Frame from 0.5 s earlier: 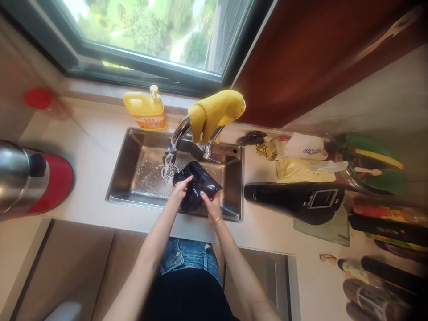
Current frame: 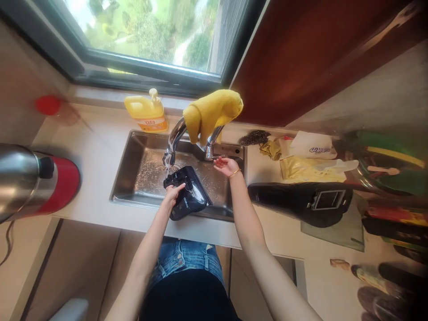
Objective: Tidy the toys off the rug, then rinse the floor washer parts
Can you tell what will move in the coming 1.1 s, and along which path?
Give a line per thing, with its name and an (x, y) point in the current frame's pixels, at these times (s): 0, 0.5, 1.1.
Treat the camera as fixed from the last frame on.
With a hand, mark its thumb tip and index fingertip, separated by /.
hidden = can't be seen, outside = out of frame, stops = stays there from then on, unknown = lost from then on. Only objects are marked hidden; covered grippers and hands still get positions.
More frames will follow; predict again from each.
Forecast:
dark translucent water tank: (193, 189) (189, 191) (182, 197)
long black floor washer tank with filter: (302, 201) (302, 201) (296, 193)
right hand: (219, 159)/(220, 158) (244, 201)/(255, 201) (276, 197)/(322, 194)

